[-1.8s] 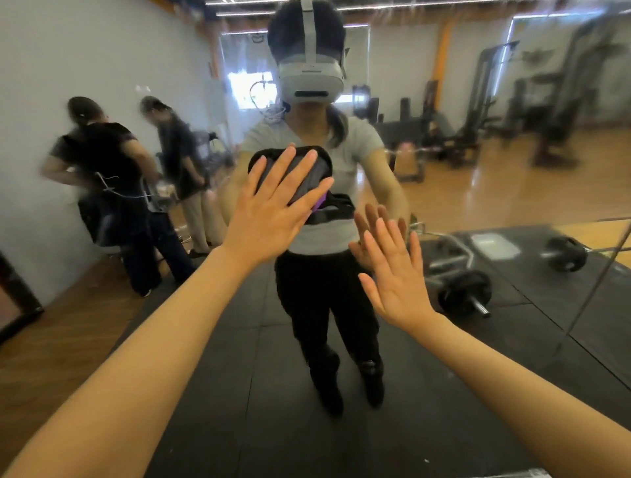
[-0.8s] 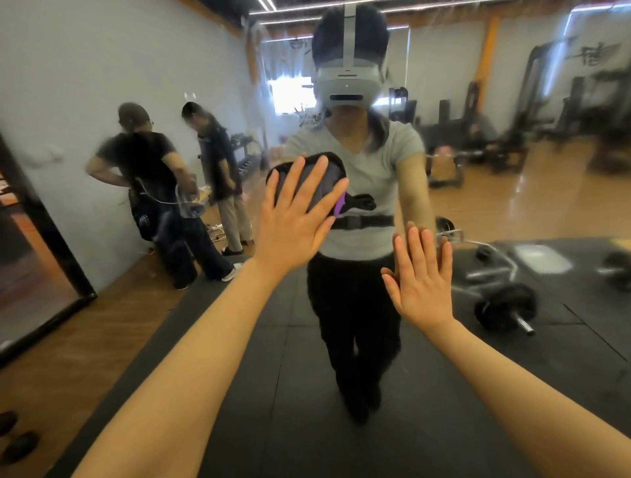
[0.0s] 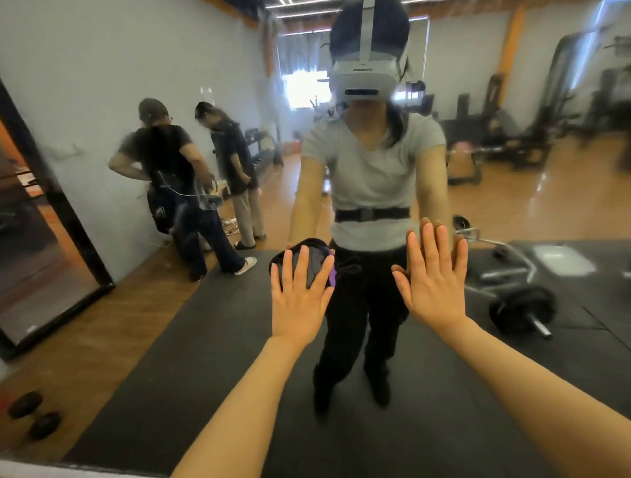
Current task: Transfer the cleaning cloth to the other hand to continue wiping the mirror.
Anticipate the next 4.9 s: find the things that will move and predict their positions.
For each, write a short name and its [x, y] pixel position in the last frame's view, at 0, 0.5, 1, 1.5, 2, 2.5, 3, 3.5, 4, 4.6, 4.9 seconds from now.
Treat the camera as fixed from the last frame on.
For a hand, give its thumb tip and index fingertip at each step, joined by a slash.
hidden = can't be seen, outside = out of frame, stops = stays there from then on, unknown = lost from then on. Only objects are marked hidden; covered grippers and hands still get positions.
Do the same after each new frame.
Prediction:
grey and purple cleaning cloth: [303, 266] [244, 152] [252, 208] [267, 280] [232, 189] [240, 260] [181, 171] [187, 213] [187, 260] [142, 201] [176, 273]
left hand: [328, 283]/[321, 248] [273, 176]/[273, 134] [271, 229]/[281, 199] [269, 299]/[291, 280] [249, 208]/[258, 179] [252, 276]/[263, 255] [200, 191]/[208, 159] [210, 234]/[206, 201] [201, 275]/[201, 248] [177, 222]/[154, 181] [197, 289]/[191, 258]
right hand: [395, 263]/[415, 227] [377, 265]/[402, 225] [332, 242]/[350, 206] [332, 243]/[346, 209] [333, 244]/[346, 208] [331, 244]/[346, 208] [328, 244]/[346, 208] [274, 259]/[288, 221] [241, 256]/[244, 222] stops

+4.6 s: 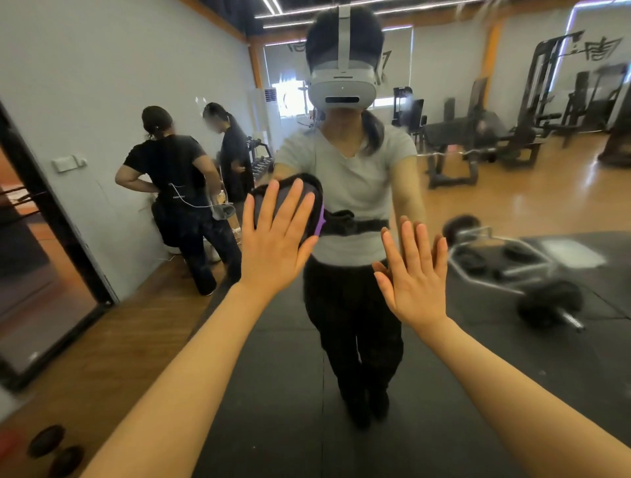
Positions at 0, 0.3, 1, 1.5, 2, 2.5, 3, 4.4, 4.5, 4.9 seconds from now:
grey and purple cleaning cloth: [285, 208] [296, 286] [253, 185] [252, 189] [250, 215] [232, 254] [203, 219] [176, 280] [179, 294] [139, 238]
left hand: [314, 229]/[307, 185] [316, 302]/[316, 268] [276, 203]/[278, 163] [278, 210]/[277, 170] [263, 234]/[274, 202] [240, 268]/[261, 245] [221, 236]/[226, 205] [192, 297]/[196, 271] [194, 311]/[197, 286] [161, 258]/[156, 223]
right hand: [378, 264]/[389, 227] [376, 263]/[389, 227] [376, 268]/[389, 229] [334, 256]/[345, 214] [309, 248]/[320, 210] [303, 250]/[322, 211] [303, 250]/[321, 212] [216, 261]/[219, 222] [219, 263]/[215, 225] [217, 263]/[214, 226]

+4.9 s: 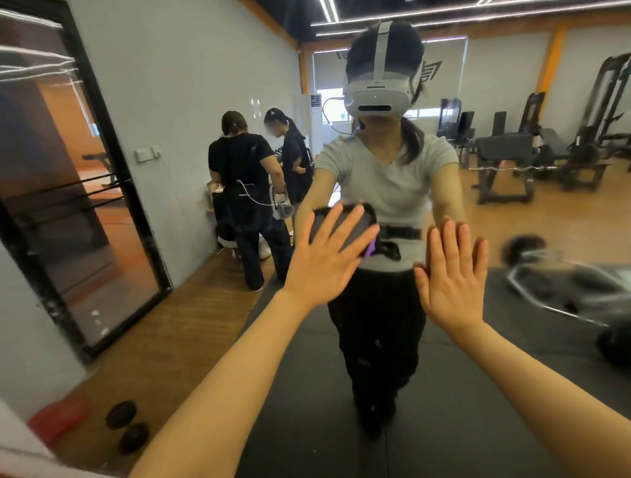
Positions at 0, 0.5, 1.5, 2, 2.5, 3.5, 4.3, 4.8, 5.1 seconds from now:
grey and purple cleaning cloth: [342, 230] [332, 243] [302, 225] [303, 284] [285, 225] [260, 239] [247, 255] [238, 256] [217, 217]
left hand: [357, 252]/[369, 216] [354, 263]/[357, 228] [329, 245]/[314, 207] [326, 298]/[305, 261] [311, 241]/[290, 209] [277, 262]/[282, 227] [270, 276]/[270, 243] [261, 275]/[260, 243] [242, 239]/[236, 204]
right hand: [418, 262]/[438, 225] [418, 261]/[440, 225] [418, 262]/[439, 225] [418, 262]/[439, 225] [409, 268]/[431, 226] [345, 276]/[362, 241] [315, 264]/[328, 232] stops

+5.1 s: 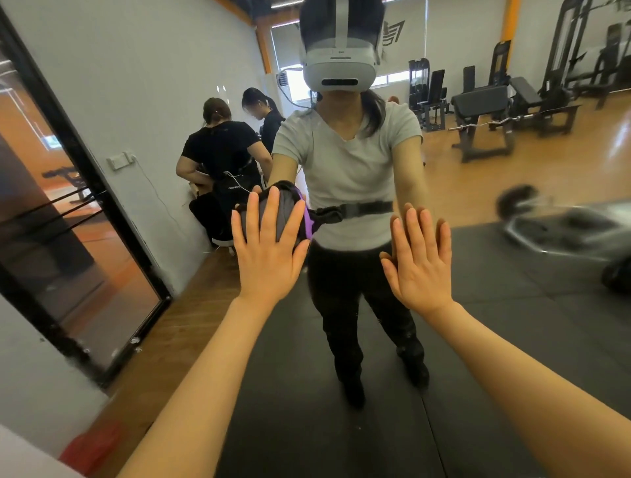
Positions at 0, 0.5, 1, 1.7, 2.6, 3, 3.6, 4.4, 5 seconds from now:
grey and purple cleaning cloth: [274, 213] [291, 289] [212, 189] [248, 287] [227, 271] [231, 295] [161, 216] [131, 242] [103, 229]
left hand: [305, 232]/[295, 194] [309, 306]/[316, 276] [245, 206]/[228, 163] [272, 304]/[269, 273] [254, 285]/[238, 250] [261, 310]/[248, 275] [189, 239]/[181, 202] [153, 262]/[145, 231] [132, 250]/[119, 215]
right hand: [385, 249]/[401, 212] [385, 249]/[400, 213] [352, 268]/[365, 229] [308, 272]/[315, 238] [307, 274]/[312, 239] [305, 275]/[316, 238] [246, 263]/[248, 227] [240, 261]/[260, 227] [195, 262]/[204, 228]

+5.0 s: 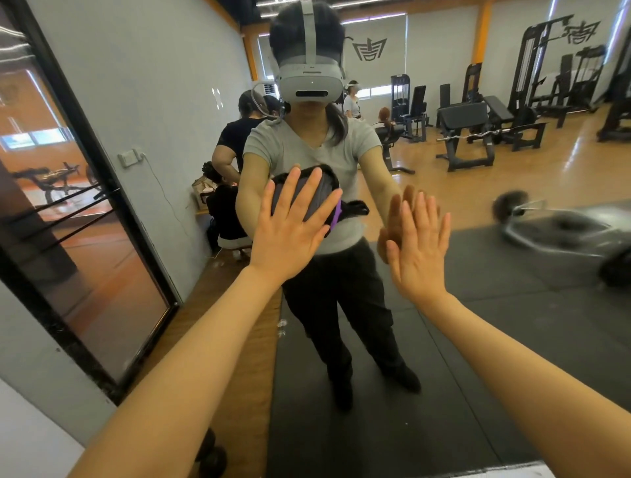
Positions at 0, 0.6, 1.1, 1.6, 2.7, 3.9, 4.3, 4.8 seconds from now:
grey and purple cleaning cloth: [305, 198] [296, 274] [253, 206] [270, 284] [224, 253] [209, 276] [189, 250] [205, 274]
left hand: [327, 221]/[333, 182] [304, 290]/[323, 264] [277, 224]/[276, 188] [294, 300]/[283, 268] [250, 260]/[216, 239] [215, 294]/[235, 272] [208, 269]/[211, 235] [215, 291]/[231, 267]
right hand: [393, 232]/[412, 197] [359, 240]/[372, 206] [360, 240]/[371, 206] [360, 238]/[371, 205] [296, 274]/[293, 239] [269, 253]/[275, 221] [266, 255]/[269, 223] [268, 254]/[275, 221]

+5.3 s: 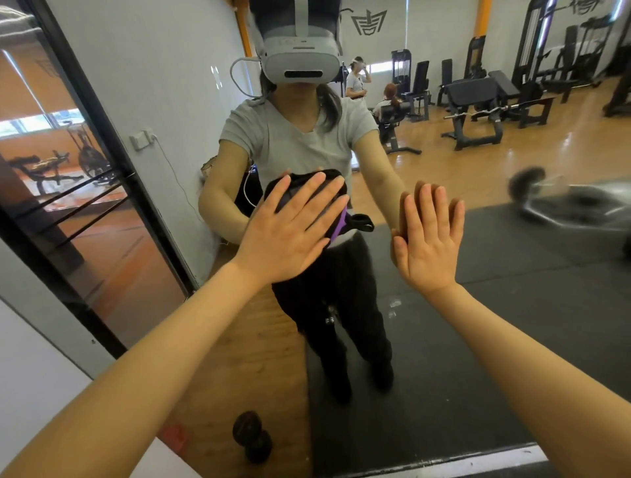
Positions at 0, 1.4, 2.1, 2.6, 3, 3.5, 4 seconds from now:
grey and purple cleaning cloth: [308, 205] [258, 252] [259, 262] [225, 224] [256, 286] [234, 218] [255, 294]
left hand: [328, 229]/[341, 186] [284, 272]/[286, 238] [282, 283]/[285, 247] [255, 248]/[254, 206] [263, 300]/[288, 282] [253, 235]/[261, 198] [258, 313]/[284, 293]
right hand: [398, 228]/[413, 189] [397, 229]/[412, 191] [381, 232]/[402, 191] [311, 233]/[317, 197] [312, 231]/[321, 195] [313, 230]/[321, 195] [310, 233]/[316, 196]

